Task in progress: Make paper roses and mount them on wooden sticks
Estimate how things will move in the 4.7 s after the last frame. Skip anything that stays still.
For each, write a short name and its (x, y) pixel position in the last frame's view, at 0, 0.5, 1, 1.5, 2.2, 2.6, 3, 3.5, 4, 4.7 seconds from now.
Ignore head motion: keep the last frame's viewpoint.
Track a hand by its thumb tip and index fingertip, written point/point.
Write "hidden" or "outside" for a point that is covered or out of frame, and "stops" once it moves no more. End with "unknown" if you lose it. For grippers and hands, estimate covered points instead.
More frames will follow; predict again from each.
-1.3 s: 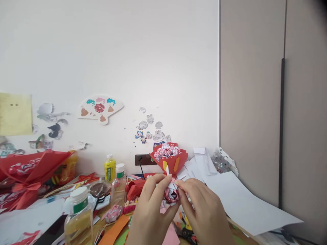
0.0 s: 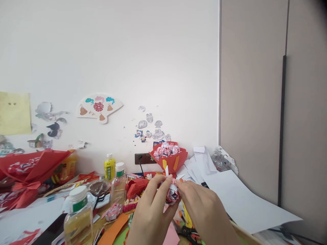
thin wooden stick: (233, 224) (237, 233) (241, 234) (233, 217) (232, 216) (232, 217) (229, 225) (229, 223) (230, 224) (228, 221)
right hand: (184, 190)/(174, 184) (183, 187)/(178, 188) (184, 186)/(179, 189) (185, 185)/(184, 193) (185, 186)/(184, 189) (184, 186)/(181, 190) (183, 186)/(181, 188) (185, 187)/(180, 186) stops

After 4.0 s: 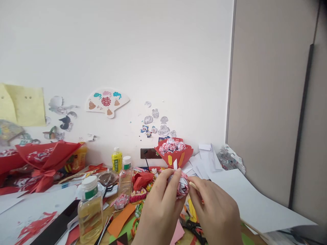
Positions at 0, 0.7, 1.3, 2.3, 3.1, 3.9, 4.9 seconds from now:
pink and white paper rose: (182, 186) (182, 186) (181, 186) (176, 184) (178, 180) (181, 182) (183, 183)
thin wooden stick: (244, 223) (241, 220) (242, 218) (241, 211) (197, 171) (242, 219) (202, 178)
left hand: (178, 188)/(180, 172) (178, 188)/(181, 172) (178, 188)/(181, 172) (178, 191)/(174, 173) (177, 181)/(178, 169) (180, 185)/(181, 172) (177, 184)/(181, 172)
right hand: (194, 184)/(189, 181) (195, 183)/(188, 180) (194, 186)/(187, 179) (194, 181)/(186, 175) (200, 178)/(192, 171) (197, 180)/(188, 176) (199, 178)/(196, 180)

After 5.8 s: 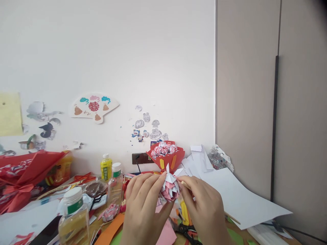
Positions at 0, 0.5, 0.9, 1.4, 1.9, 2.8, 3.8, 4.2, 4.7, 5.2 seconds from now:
pink and white paper rose: (170, 188) (167, 187) (166, 186) (167, 187) (165, 187) (161, 181) (168, 184) stops
thin wooden stick: (228, 215) (227, 212) (226, 206) (225, 205) (226, 203) (186, 192) (222, 224) (223, 224) (224, 220) (224, 216)
left hand: (163, 189)/(168, 178) (163, 190)/(165, 176) (163, 190)/(163, 175) (162, 191)/(164, 177) (162, 191)/(163, 176) (168, 189)/(160, 165) (164, 188)/(166, 173) stops
right hand: (183, 183)/(178, 182) (182, 188)/(175, 179) (181, 189)/(174, 174) (181, 192)/(172, 176) (185, 193)/(173, 176) (181, 186)/(174, 187) (181, 182)/(173, 181) (181, 184)/(174, 182) (182, 182)/(176, 182) (183, 181)/(178, 184)

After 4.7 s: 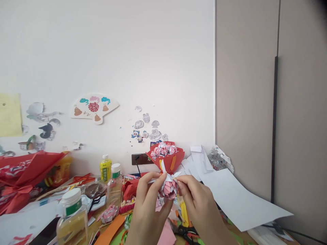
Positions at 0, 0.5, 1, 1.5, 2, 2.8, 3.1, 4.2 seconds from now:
thin wooden stick: (223, 222) (224, 218) (223, 223) (224, 224) (225, 227) (222, 229) (222, 229) (226, 216)
right hand: (181, 183)/(175, 183) (182, 183)/(177, 185) (182, 183)/(177, 186) (182, 184)/(176, 181) (183, 185)/(177, 183) (179, 188)/(172, 178) (180, 191)/(171, 176) (184, 183)/(179, 181)

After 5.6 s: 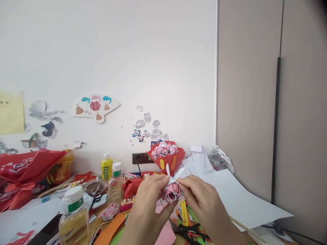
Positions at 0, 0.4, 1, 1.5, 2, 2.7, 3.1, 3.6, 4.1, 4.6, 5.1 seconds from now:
thin wooden stick: (235, 220) (233, 216) (230, 215) (229, 212) (230, 212) (229, 212) (229, 211) (227, 199) (229, 201) (230, 204) (231, 203)
left hand: (170, 195)/(171, 181) (168, 193)/(171, 180) (165, 193)/(169, 180) (164, 193)/(168, 180) (163, 193)/(168, 181) (161, 192)/(167, 180) (160, 193)/(167, 182) (156, 196)/(169, 185) (159, 196)/(170, 186) (162, 198)/(173, 189) (163, 199)/(174, 190)
right hand: (184, 186)/(176, 187) (183, 183)/(180, 182) (184, 184)/(179, 187) (184, 186)/(178, 184) (184, 185)/(179, 185) (183, 185)/(180, 187) (181, 188)/(176, 183) (181, 188)/(174, 177) (184, 189)/(175, 187) (185, 189)/(178, 194) (184, 190)/(178, 193)

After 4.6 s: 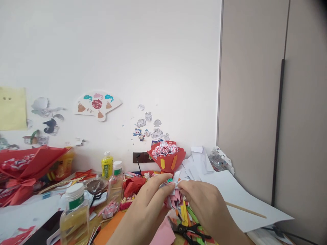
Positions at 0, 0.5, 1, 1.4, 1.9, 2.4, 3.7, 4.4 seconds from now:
pink and white paper rose: (174, 191) (175, 192) (175, 193) (175, 193) (176, 193) (166, 186) (169, 179) (169, 180)
thin wooden stick: (231, 205) (233, 204) (233, 202) (231, 200) (228, 200) (228, 205) (221, 211) (220, 209)
left hand: (163, 197)/(174, 188) (164, 198)/(175, 190) (164, 197)/(176, 187) (166, 198)/(176, 186) (166, 199)/(177, 187) (164, 192)/(167, 175) (166, 190)/(168, 170) (165, 189)/(168, 171)
right hand: (187, 189)/(179, 193) (186, 190)/(179, 193) (184, 189)/(179, 193) (183, 187)/(182, 187) (182, 187)/(183, 195) (180, 191)/(178, 184) (175, 191)/(171, 184) (175, 187)/(170, 186)

